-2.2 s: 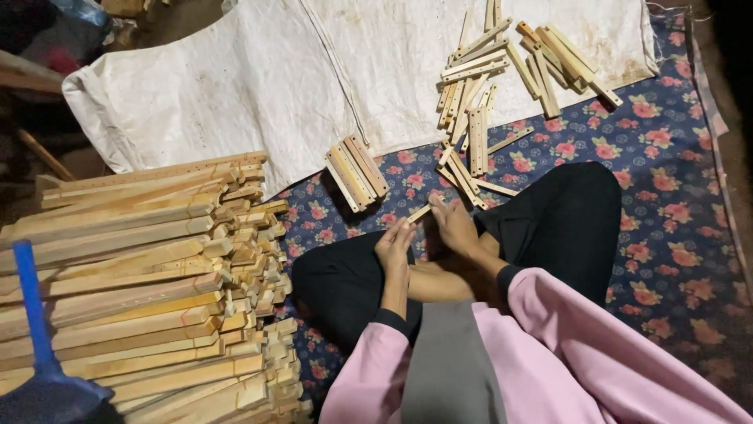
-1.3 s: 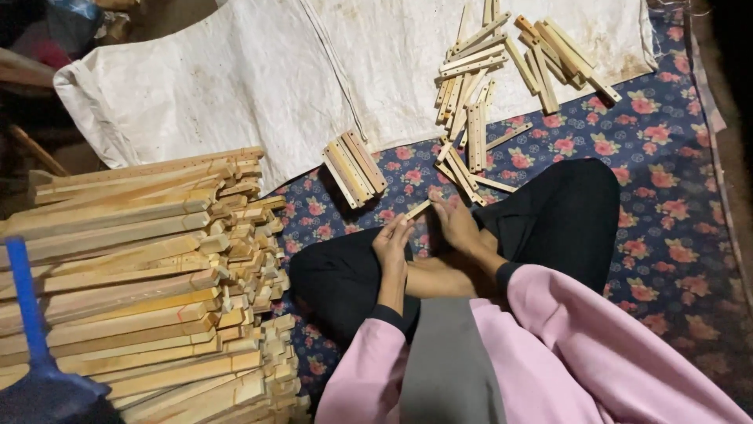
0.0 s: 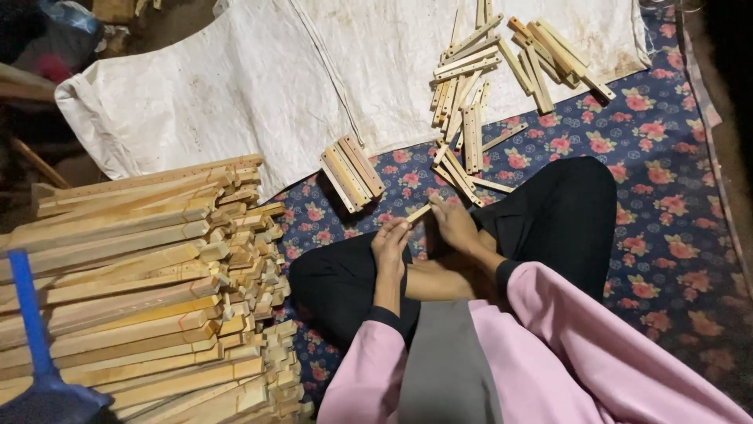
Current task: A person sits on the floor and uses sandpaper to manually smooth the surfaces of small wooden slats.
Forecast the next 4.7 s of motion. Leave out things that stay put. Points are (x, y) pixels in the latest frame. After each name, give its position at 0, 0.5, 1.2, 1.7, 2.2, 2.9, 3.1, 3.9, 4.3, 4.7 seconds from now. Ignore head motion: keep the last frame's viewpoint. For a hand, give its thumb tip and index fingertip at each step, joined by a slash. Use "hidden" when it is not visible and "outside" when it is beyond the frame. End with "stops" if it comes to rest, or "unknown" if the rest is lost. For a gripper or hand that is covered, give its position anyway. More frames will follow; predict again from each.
small piece of sandpaper: (435, 198) (415, 211) (441, 200) (429, 201) (425, 200) (437, 199) (436, 199) (420, 202) (437, 194) (435, 194)
right hand: (433, 208)/(429, 200) (415, 220)/(411, 212) (436, 203)/(435, 199) (429, 208)/(424, 197) (426, 207)/(419, 199) (433, 206)/(432, 196) (436, 204)/(432, 194) (422, 210)/(420, 204) (436, 203)/(437, 197) (433, 203)/(432, 193)

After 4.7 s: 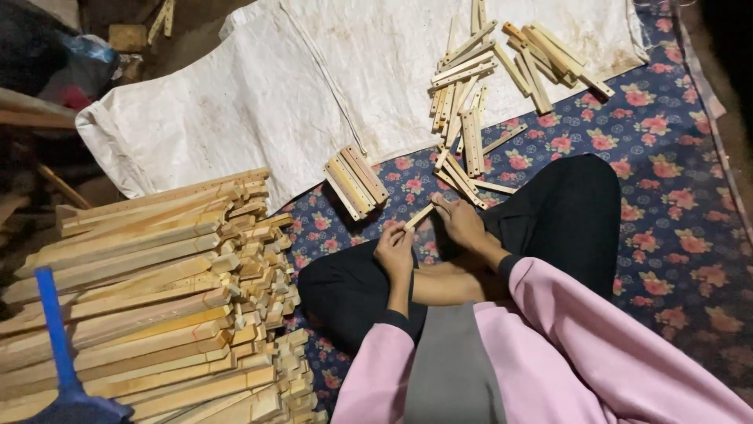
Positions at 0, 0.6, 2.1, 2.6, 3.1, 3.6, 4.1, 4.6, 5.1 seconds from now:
small piece of sandpaper: (438, 200) (434, 206) (446, 217) (449, 222) (399, 181) (385, 176) (383, 175) (389, 172) (470, 184)
small drilled wooden slat: (420, 216) (423, 217) (428, 225) (433, 223) (384, 177) (367, 167) (367, 167) (369, 165) (373, 165)
left hand: (414, 230)/(404, 225) (415, 233)/(393, 228) (425, 241)/(417, 228) (434, 246)/(428, 236) (400, 212)/(389, 196) (382, 198)/(370, 181) (385, 198)/(373, 181) (391, 197)/(380, 184) (467, 205)/(463, 200)
right hand: (436, 209)/(435, 199) (434, 212)/(429, 208) (429, 204)/(439, 213) (447, 232)/(454, 240) (398, 200)/(398, 181) (381, 188)/(379, 169) (384, 188)/(381, 170) (388, 187)/(386, 168) (459, 189)/(465, 179)

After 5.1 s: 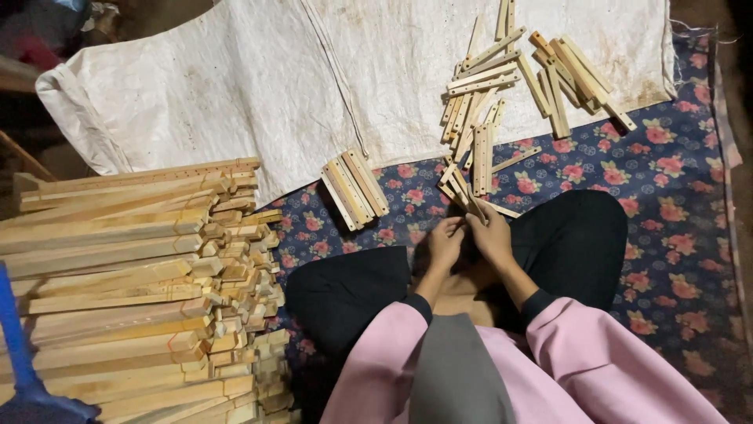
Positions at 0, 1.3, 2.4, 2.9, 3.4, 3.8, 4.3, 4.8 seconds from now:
small piece of sandpaper: (476, 208) (422, 235) (442, 219) (435, 222) (448, 209) (448, 223) (437, 227) (421, 238)
small drilled wooden slat: (461, 197) (431, 228) (421, 232) (425, 231) (429, 234) (428, 236) (428, 236) (429, 229)
left hand: (468, 226)/(463, 219) (416, 246)/(412, 236) (414, 241)/(410, 238) (413, 243)/(408, 240) (418, 247)/(412, 239) (416, 247)/(407, 238) (415, 246)/(408, 241) (411, 244)/(405, 239)
right hand: (465, 214)/(471, 202) (433, 258)/(422, 240) (448, 236)/(439, 227) (443, 241)/(434, 229) (453, 223)/(446, 213) (448, 238)/(444, 230) (444, 243)/(434, 234) (431, 260)/(417, 248)

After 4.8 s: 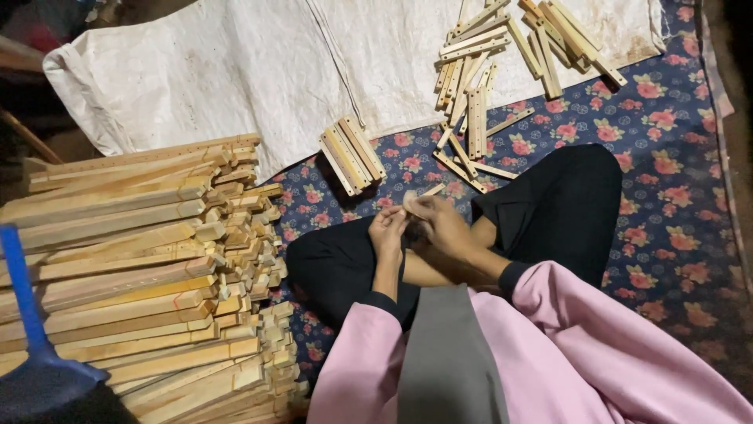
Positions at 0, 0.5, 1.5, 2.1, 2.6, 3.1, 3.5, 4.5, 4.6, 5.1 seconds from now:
small piece of sandpaper: (412, 203) (436, 190) (434, 190) (436, 189) (428, 189) (432, 191) (440, 187) (425, 198) (412, 208) (444, 202)
left hand: (404, 211)/(398, 208) (401, 212)/(394, 205) (414, 217)/(393, 210) (410, 216)/(400, 208) (412, 213)/(395, 208) (416, 215)/(399, 213) (413, 217)/(404, 211) (416, 218)/(398, 215) (417, 221)/(397, 215) (419, 214)/(414, 206)
right hand: (422, 224)/(409, 213) (438, 205)/(430, 195) (438, 204)/(432, 198) (439, 204)/(434, 194) (431, 204)/(425, 191) (440, 208)/(429, 195) (444, 199)/(437, 190) (434, 212)/(424, 203) (423, 224)/(409, 213) (427, 211)/(434, 211)

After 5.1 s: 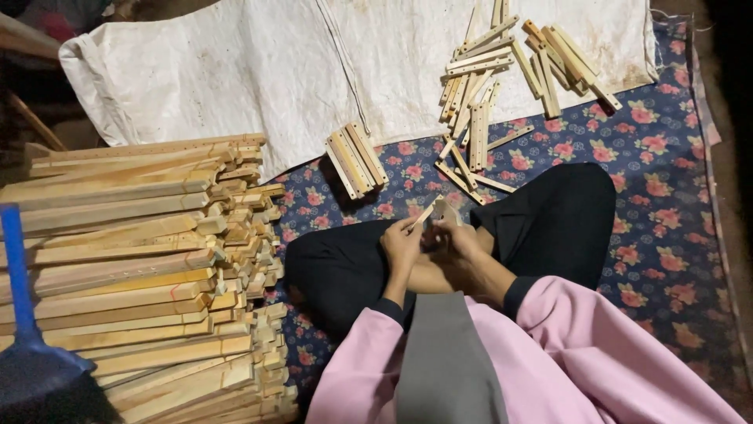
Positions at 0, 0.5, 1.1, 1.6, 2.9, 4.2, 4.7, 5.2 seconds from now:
small piece of sandpaper: (446, 216) (426, 200) (361, 188) (367, 184) (463, 205) (441, 201) (439, 202) (430, 205)
small drilled wooden slat: (426, 213) (411, 192) (346, 172) (349, 171) hidden hidden hidden hidden
small drilled wooden slat: (464, 167) (464, 167) (464, 167) (464, 167) (436, 211) stops
left hand: (421, 226)/(416, 218) (412, 228)/(409, 216) (361, 204)/(355, 194) (367, 198)/(359, 189) (435, 223)/(428, 215) (421, 221)/(415, 213) stops
right hand: (429, 223)/(435, 225) (420, 220)/(423, 214) (357, 203)/(360, 192) (364, 199)/(362, 184) (448, 215)/(453, 196) (443, 218)/(432, 198) (444, 219)/(429, 200) (433, 221)/(420, 207)

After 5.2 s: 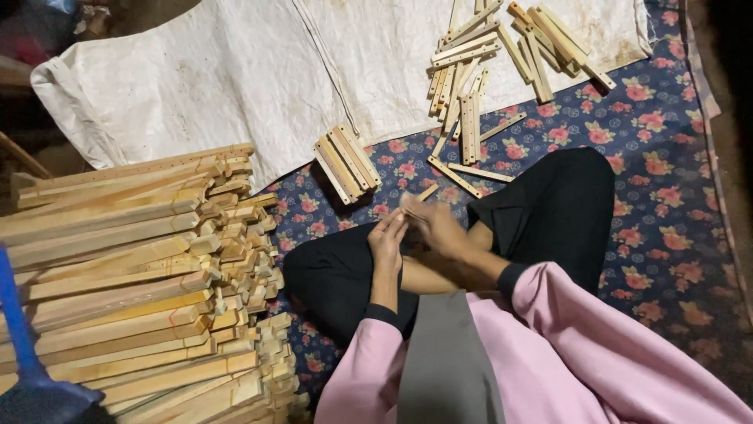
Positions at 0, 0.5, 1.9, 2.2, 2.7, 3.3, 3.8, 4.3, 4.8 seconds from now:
small piece of sandpaper: (408, 203) (427, 188) (431, 191) (436, 191) (434, 190) (432, 189) (406, 208) (436, 189) (403, 209)
right hand: (413, 218)/(399, 206) (427, 203)/(418, 188) (430, 201)/(424, 195) (435, 201)/(429, 195) (430, 203)/(429, 191) (430, 200)/(427, 189) (407, 221)/(399, 208) (433, 201)/(431, 190) (408, 226)/(399, 214)

